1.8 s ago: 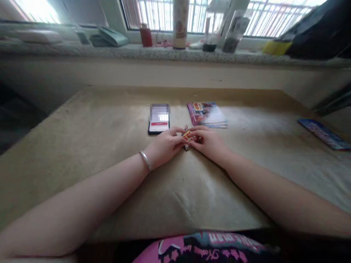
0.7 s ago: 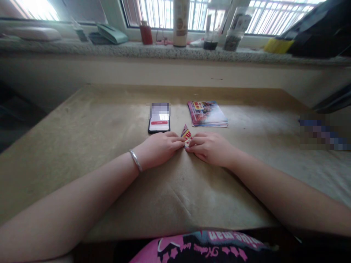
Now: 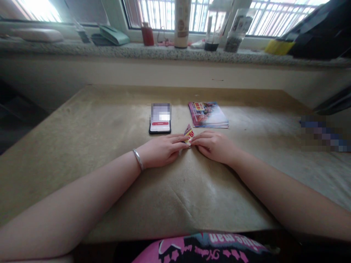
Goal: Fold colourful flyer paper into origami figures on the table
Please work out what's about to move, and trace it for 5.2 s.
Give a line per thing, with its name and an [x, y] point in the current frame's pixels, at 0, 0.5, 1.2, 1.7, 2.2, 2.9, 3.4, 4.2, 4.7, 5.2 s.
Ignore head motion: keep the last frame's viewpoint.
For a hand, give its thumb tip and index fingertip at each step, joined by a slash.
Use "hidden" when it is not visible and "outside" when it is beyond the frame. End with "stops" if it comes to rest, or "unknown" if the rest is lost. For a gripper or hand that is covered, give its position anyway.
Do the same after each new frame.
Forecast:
folded colourful flyer origami: [189, 137] [189, 136] [191, 139] [190, 139] [190, 138] [189, 138] [188, 138] [191, 143] [190, 145] [191, 146]
left hand: [179, 152]/[191, 147] [180, 152]/[193, 146] [179, 149]/[193, 148] [179, 148]/[193, 147] [179, 149]/[192, 146] [180, 150]/[187, 142] [177, 148]/[185, 144] [182, 146]/[187, 142] [183, 146]/[182, 146] [181, 145]/[181, 146]
right hand: [198, 146]/[190, 147] [198, 144]/[187, 138] [197, 140]/[187, 130] [196, 137]/[188, 127] [200, 143]/[191, 140] [199, 148]/[192, 144] [202, 145]/[195, 145] [196, 149]/[194, 147] [197, 145]/[201, 147] [197, 145]/[194, 139]

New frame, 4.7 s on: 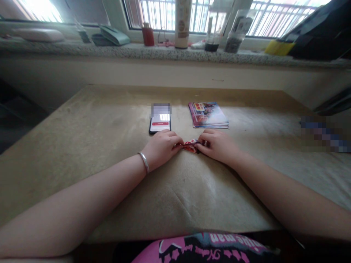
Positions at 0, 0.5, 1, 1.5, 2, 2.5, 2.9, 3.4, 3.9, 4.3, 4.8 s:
left hand: [183, 146]/[182, 146] [181, 146]/[181, 146] [181, 145]/[182, 142] [183, 144]/[180, 145] [180, 142]/[175, 145] [180, 143]/[176, 146] [180, 143]/[175, 145] [179, 143]/[175, 145] [180, 142]/[175, 145] [183, 147]/[184, 140] [183, 144]/[185, 144]
right hand: [197, 145]/[201, 147] [197, 146]/[194, 139] [198, 146]/[197, 144] [193, 146]/[193, 146] [200, 146]/[201, 148] [196, 145]/[198, 147] [204, 147]/[205, 147] [206, 144]/[206, 145] [206, 144]/[205, 146] [200, 141]/[200, 143] [199, 139]/[198, 139]

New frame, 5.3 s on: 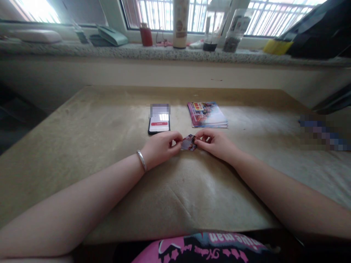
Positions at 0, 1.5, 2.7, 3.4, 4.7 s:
left hand: [181, 144]/[180, 145] [178, 149]/[181, 150] [175, 144]/[178, 146] [183, 155]/[192, 146] [183, 154]/[190, 145]
right hand: [195, 142]/[194, 141] [202, 145]/[197, 147] [200, 148]/[194, 151] [194, 151]/[196, 147] [194, 142]/[188, 135]

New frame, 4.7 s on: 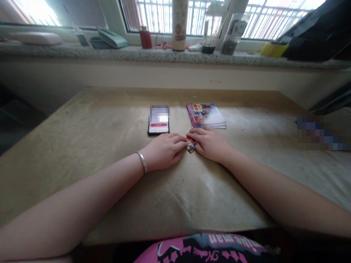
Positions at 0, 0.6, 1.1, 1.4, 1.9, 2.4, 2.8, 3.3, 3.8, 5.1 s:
left hand: [182, 154]/[189, 146] [183, 154]/[189, 144] [183, 158]/[188, 142] [181, 154]/[187, 143] [180, 158]/[189, 144] [177, 154]/[188, 145] [175, 151]/[185, 147] [180, 151]/[183, 148] [180, 150]/[189, 146] [182, 147]/[184, 145]
right hand: [193, 142]/[187, 136] [192, 141]/[189, 137] [192, 141]/[188, 133] [191, 139]/[187, 131] [186, 148]/[187, 131] [191, 142]/[190, 130] [196, 140]/[191, 132] [189, 149]/[193, 133] [191, 145]/[193, 131] [192, 141]/[192, 132]

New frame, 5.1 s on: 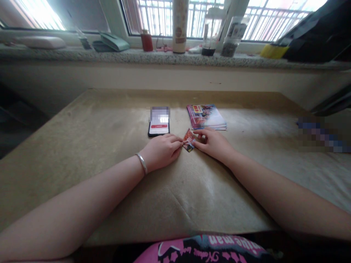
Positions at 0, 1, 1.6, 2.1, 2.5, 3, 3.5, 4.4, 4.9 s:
right hand: [191, 143]/[192, 134] [193, 145]/[190, 144] [194, 144]/[188, 146] [194, 145]/[188, 148] [194, 145]/[189, 148] [199, 145]/[193, 148] [199, 142]/[193, 144] [190, 145]/[191, 142] [191, 148]/[188, 140]

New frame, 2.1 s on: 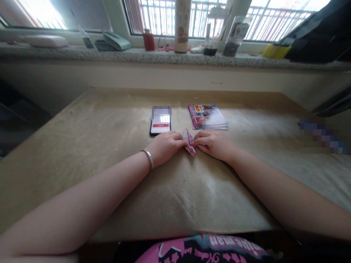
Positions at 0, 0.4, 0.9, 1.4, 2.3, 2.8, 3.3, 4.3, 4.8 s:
left hand: [184, 145]/[188, 145] [184, 146]/[187, 147] [180, 147]/[182, 148] [181, 148]/[183, 148] [183, 147]/[188, 142] [184, 144]/[183, 143] [183, 146]/[190, 136] [184, 144]/[185, 145] [184, 145]/[186, 147]
right hand: [196, 144]/[190, 147] [196, 145]/[191, 147] [201, 145]/[195, 148] [201, 141]/[195, 143] [192, 144]/[192, 141] [193, 147]/[190, 139] [193, 147]/[189, 139] [197, 144]/[197, 146] [197, 147]/[193, 149]

